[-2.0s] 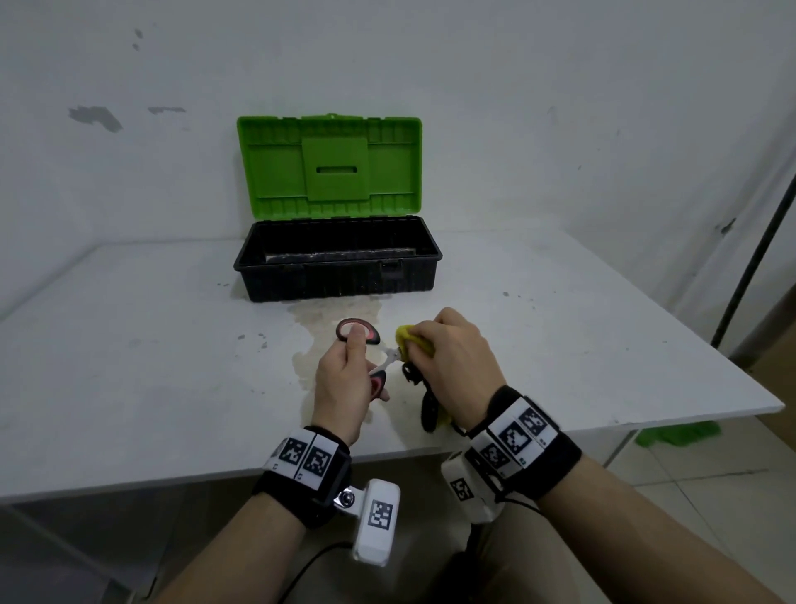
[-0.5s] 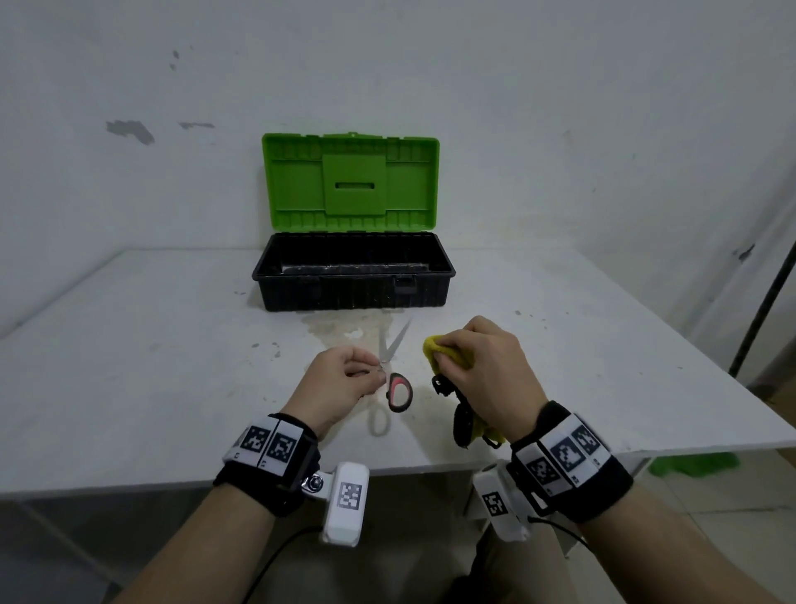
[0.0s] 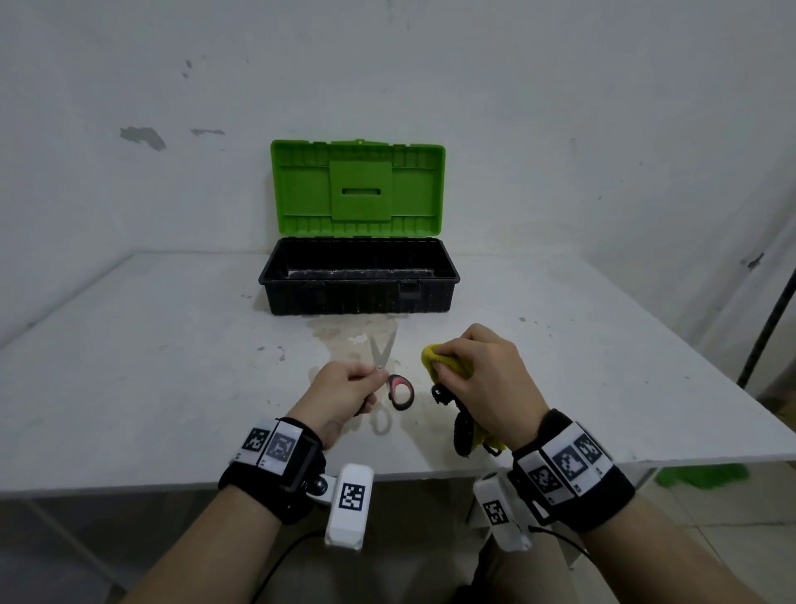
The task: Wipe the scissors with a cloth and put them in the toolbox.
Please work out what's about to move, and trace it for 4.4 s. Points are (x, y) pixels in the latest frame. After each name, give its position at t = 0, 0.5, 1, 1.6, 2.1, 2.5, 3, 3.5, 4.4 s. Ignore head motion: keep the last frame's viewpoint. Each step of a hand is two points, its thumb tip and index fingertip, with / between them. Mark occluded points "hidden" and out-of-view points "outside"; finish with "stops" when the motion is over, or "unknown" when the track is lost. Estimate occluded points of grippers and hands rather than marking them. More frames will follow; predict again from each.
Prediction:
scissors with red and black handles: (382, 367) (413, 377) (407, 377) (414, 381) (412, 379) (410, 381) (410, 384) (411, 362) (404, 371)
yellow and black cloth: (449, 391) (440, 406) (457, 379) (439, 409) (439, 409) (465, 375) (458, 390) (449, 397) (437, 404)
left hand: (384, 371)/(385, 373) (414, 374)/(406, 389) (410, 381)/(402, 396) (415, 381)/(408, 394) (414, 379)/(406, 393) (412, 382)/(405, 394) (414, 391)/(412, 394) (404, 360)/(399, 358) (403, 371)/(407, 367)
right hand: (433, 359)/(431, 351) (414, 375)/(414, 367) (442, 345)/(443, 341) (420, 373)/(422, 371) (420, 375)/(421, 373) (452, 335)/(453, 337) (447, 348)/(448, 351) (435, 358)/(432, 357) (417, 366)/(419, 366)

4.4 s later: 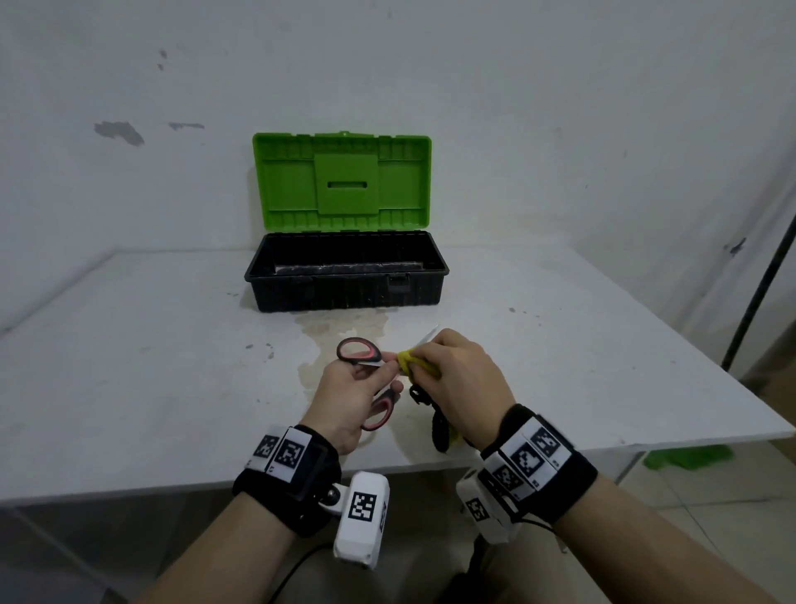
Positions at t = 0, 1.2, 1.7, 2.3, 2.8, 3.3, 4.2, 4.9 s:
scissors with red and black handles: (394, 365) (402, 370) (400, 370) (379, 368) (375, 374) (368, 344) (425, 311) (411, 288)
yellow and black cloth: (428, 396) (461, 363) (448, 372) (415, 410) (415, 413) (475, 388) hidden hidden
left hand: (393, 364)/(397, 361) (394, 364)/(401, 363) (392, 359)/(397, 363) (347, 335)/(364, 362) (350, 337)/(368, 371) (330, 318)/(345, 345) (381, 309)/(392, 313) (402, 314)/(408, 321)
right hand: (407, 359)/(409, 359) (450, 319)/(454, 332) (438, 327)/(441, 336) (392, 371)/(402, 378) (391, 371)/(400, 377) (459, 347)/(462, 356) (433, 342)/(431, 356) (416, 311)/(435, 313)

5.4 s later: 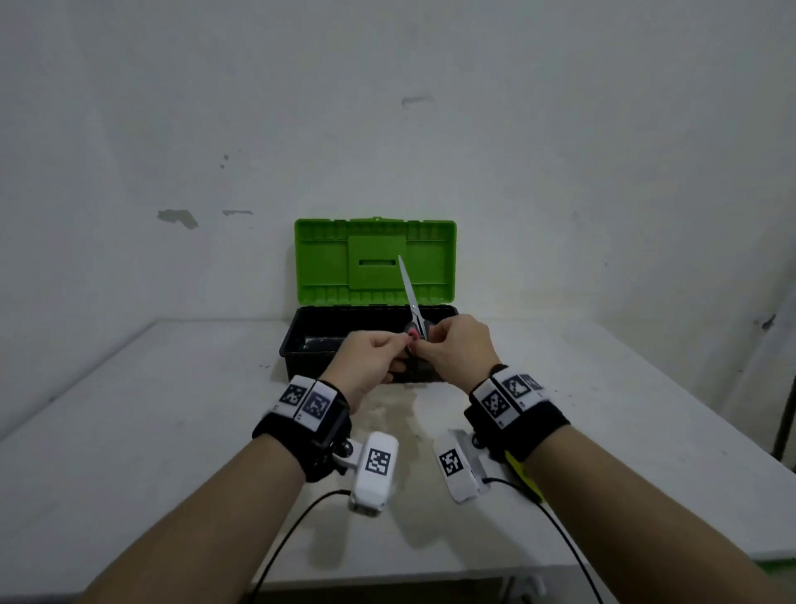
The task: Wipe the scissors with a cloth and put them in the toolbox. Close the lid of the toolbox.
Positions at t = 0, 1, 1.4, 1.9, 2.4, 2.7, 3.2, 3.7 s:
green toolbox lid: (376, 262) (376, 262) (376, 262) (376, 262) (375, 260) (376, 261) (378, 282) (379, 318)
left hand: (402, 333)/(413, 343) (288, 348)/(290, 345) (287, 349)/(289, 346) (287, 327)/(286, 327) (307, 242)/(288, 244) (296, 214)/(304, 234) (289, 276)/(283, 275) (290, 345)/(281, 338)
right hand: (408, 337)/(433, 359) (318, 344)/(328, 339) (316, 345)/(323, 342) (385, 316)/(396, 322) (449, 235)/(459, 260) (461, 218)/(456, 250) (462, 271)/(467, 281) (464, 338)/(469, 333)

